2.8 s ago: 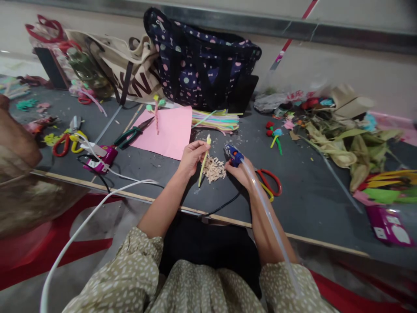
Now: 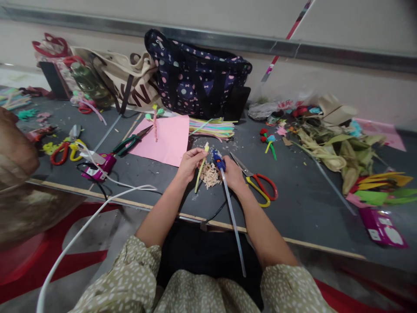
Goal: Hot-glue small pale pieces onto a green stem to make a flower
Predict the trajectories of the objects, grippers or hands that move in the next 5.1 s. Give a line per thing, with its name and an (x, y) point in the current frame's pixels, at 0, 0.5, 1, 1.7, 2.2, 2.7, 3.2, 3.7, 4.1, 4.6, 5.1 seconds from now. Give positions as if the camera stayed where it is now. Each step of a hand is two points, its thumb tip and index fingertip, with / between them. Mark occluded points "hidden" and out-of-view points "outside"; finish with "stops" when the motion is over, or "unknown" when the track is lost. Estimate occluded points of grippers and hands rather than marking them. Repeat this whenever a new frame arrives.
blue hot glue gun: (218, 160) (240, 154) (243, 156) (242, 157) (239, 157) (248, 155) (247, 155) (235, 154) stops
green stem with pale flower head: (201, 167) (203, 170) (204, 174) (206, 176) (207, 177) (207, 173) (203, 163) (207, 167) (210, 174) stops
long translucent glue stick: (233, 222) (261, 216) (264, 215) (264, 215) (264, 215) (269, 216) (268, 216) (209, 206) (206, 204) (202, 202) (200, 200)
left hand: (209, 153)/(205, 155) (214, 158)/(210, 159) (218, 166)/(216, 167) (217, 173)/(218, 173) (217, 173)/(218, 174) (220, 167)/(218, 168) (209, 151)/(207, 155) (219, 163)/(216, 167) (226, 174)/(221, 177) (224, 172)/(220, 176) (223, 169)/(220, 173)
right hand: (219, 168)/(220, 164) (226, 162)/(230, 160) (227, 164)/(233, 157) (227, 166)/(233, 157) (226, 166)/(230, 160) (233, 160)/(236, 158) (232, 159)/(235, 159) (224, 160)/(234, 157) (233, 162)/(237, 156) (234, 163)/(238, 154) (233, 162)/(238, 153)

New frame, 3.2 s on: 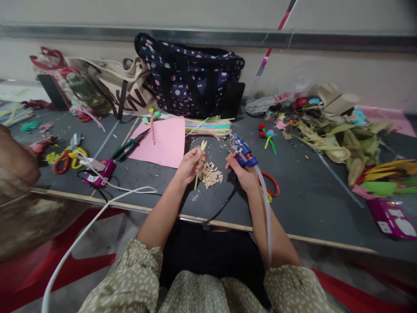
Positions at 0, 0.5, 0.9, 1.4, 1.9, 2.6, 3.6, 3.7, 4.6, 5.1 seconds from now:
blue hot glue gun: (243, 152) (232, 153) (234, 151) (233, 151) (233, 151) (238, 147) (225, 153) (222, 151) (213, 163) (209, 162)
green stem with pale flower head: (199, 163) (203, 167) (207, 175) (208, 174) (208, 175) (219, 176) (202, 174) (198, 175) (189, 184) (186, 184)
long translucent glue stick: (268, 214) (209, 206) (205, 204) (201, 203) (199, 201) (223, 211) (261, 219) (258, 213) (261, 215) (233, 175)
left hand: (204, 151)/(203, 155) (215, 162)/(213, 167) (222, 173)/(219, 177) (220, 171)/(217, 176) (219, 168)/(218, 173) (235, 165)/(231, 171) (222, 171)/(216, 165) (219, 171)/(212, 165) (211, 183)/(207, 177) (208, 182)/(203, 175)
right hand: (228, 157)/(232, 157) (222, 159)/(231, 155) (230, 160)/(234, 154) (232, 161)/(235, 152) (230, 160)/(235, 151) (232, 157)/(238, 148) (222, 166)/(219, 159) (234, 168)/(228, 162) (232, 173)/(232, 179) (230, 171)/(230, 178)

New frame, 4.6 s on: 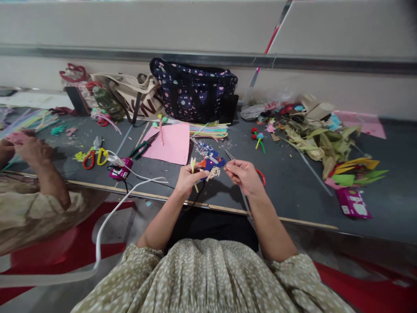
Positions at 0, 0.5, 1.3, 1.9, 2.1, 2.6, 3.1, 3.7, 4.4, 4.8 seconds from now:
blue hot glue gun: (212, 159) (209, 158) (209, 158) (208, 159) (208, 161) (209, 164) (208, 164) (187, 153) (183, 154) (183, 153)
green stem with pale flower head: (194, 174) (192, 174) (194, 173) (195, 173) (194, 173) (194, 174) (194, 174) (182, 169) stops
long translucent glue stick: (244, 193) (226, 167) (227, 164) (248, 177) (252, 181) (227, 168) (249, 182) (235, 163) (198, 151) (198, 151)
left hand: (210, 173)/(207, 169) (208, 173)/(205, 168) (209, 171)/(205, 166) (209, 167)/(207, 165) (208, 167)/(203, 168) (211, 171)/(203, 173) (210, 171)/(203, 173) (190, 155)/(187, 162) (186, 157)/(181, 165) (187, 157)/(180, 164)
right hand: (225, 165)/(225, 170) (223, 164)/(223, 169) (225, 163)/(223, 163) (227, 166)/(224, 164) (227, 168)/(222, 166) (224, 169)/(223, 170) (224, 169)/(222, 170) (203, 154)/(201, 153) (198, 151)/(198, 154) (198, 150)/(200, 156)

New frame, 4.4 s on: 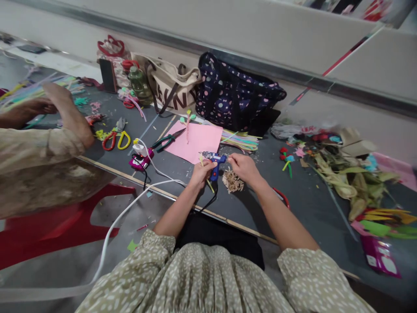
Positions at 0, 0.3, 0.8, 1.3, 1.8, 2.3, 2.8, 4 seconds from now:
long translucent glue stick: (229, 159) (229, 159) (259, 177) (255, 179) (257, 180) (263, 177) (259, 175) (246, 173)

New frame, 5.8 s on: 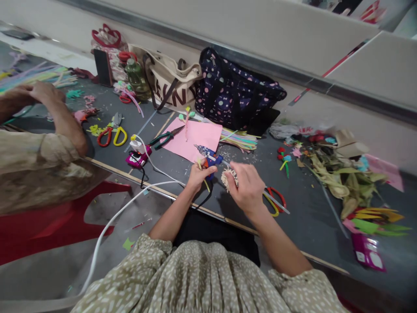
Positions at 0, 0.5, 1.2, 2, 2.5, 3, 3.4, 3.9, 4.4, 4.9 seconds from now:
blue hot glue gun: (212, 158) (217, 160) (220, 160) (223, 169) (258, 178) (270, 178) (262, 181) (255, 181) stops
green stem with pale flower head: (203, 176) (208, 176) (196, 185) (197, 181) (212, 188) (226, 182) (230, 180) (226, 180) stops
long translucent glue stick: (258, 188) (267, 194) (266, 191) (297, 179) (299, 199) (315, 202) (305, 233) (300, 232) stops
left hand: (218, 167)/(214, 164) (220, 168)/(217, 165) (207, 173)/(204, 174) (201, 163)/(200, 165) (216, 168)/(215, 173) (236, 172)/(233, 171) (236, 167)/(231, 169) stops
right hand: (226, 176)/(226, 167) (218, 168)/(215, 162) (217, 164)/(215, 166) (220, 173)/(220, 173) (247, 180)/(246, 185) (259, 181)/(256, 181) (250, 183)/(251, 181) (244, 183)/(243, 185) stops

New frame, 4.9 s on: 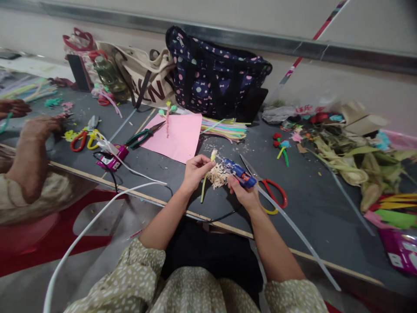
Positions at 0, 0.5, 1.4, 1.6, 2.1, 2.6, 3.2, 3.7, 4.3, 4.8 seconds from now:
blue hot glue gun: (240, 173) (239, 174) (238, 174) (238, 174) (237, 175) (240, 172) (242, 165) (246, 165) (252, 164) (250, 166)
long translucent glue stick: (300, 234) (300, 233) (300, 233) (301, 233) (300, 233) (306, 233) (285, 238) (291, 233) (300, 225) (301, 232)
left hand: (216, 162)/(210, 166) (216, 162)/(210, 166) (215, 163)/(210, 166) (215, 162)/(210, 165) (215, 163)/(210, 166) (213, 161)/(209, 163) (210, 158)/(206, 161) (213, 161)/(209, 163) (222, 168)/(217, 169) (226, 176)/(221, 177)
right hand: (227, 178)/(229, 184) (226, 179)/(230, 185) (226, 179)/(228, 183) (225, 179)/(227, 182) (225, 179)/(227, 182) (227, 176)/(229, 181) (235, 172)/(237, 170) unknown

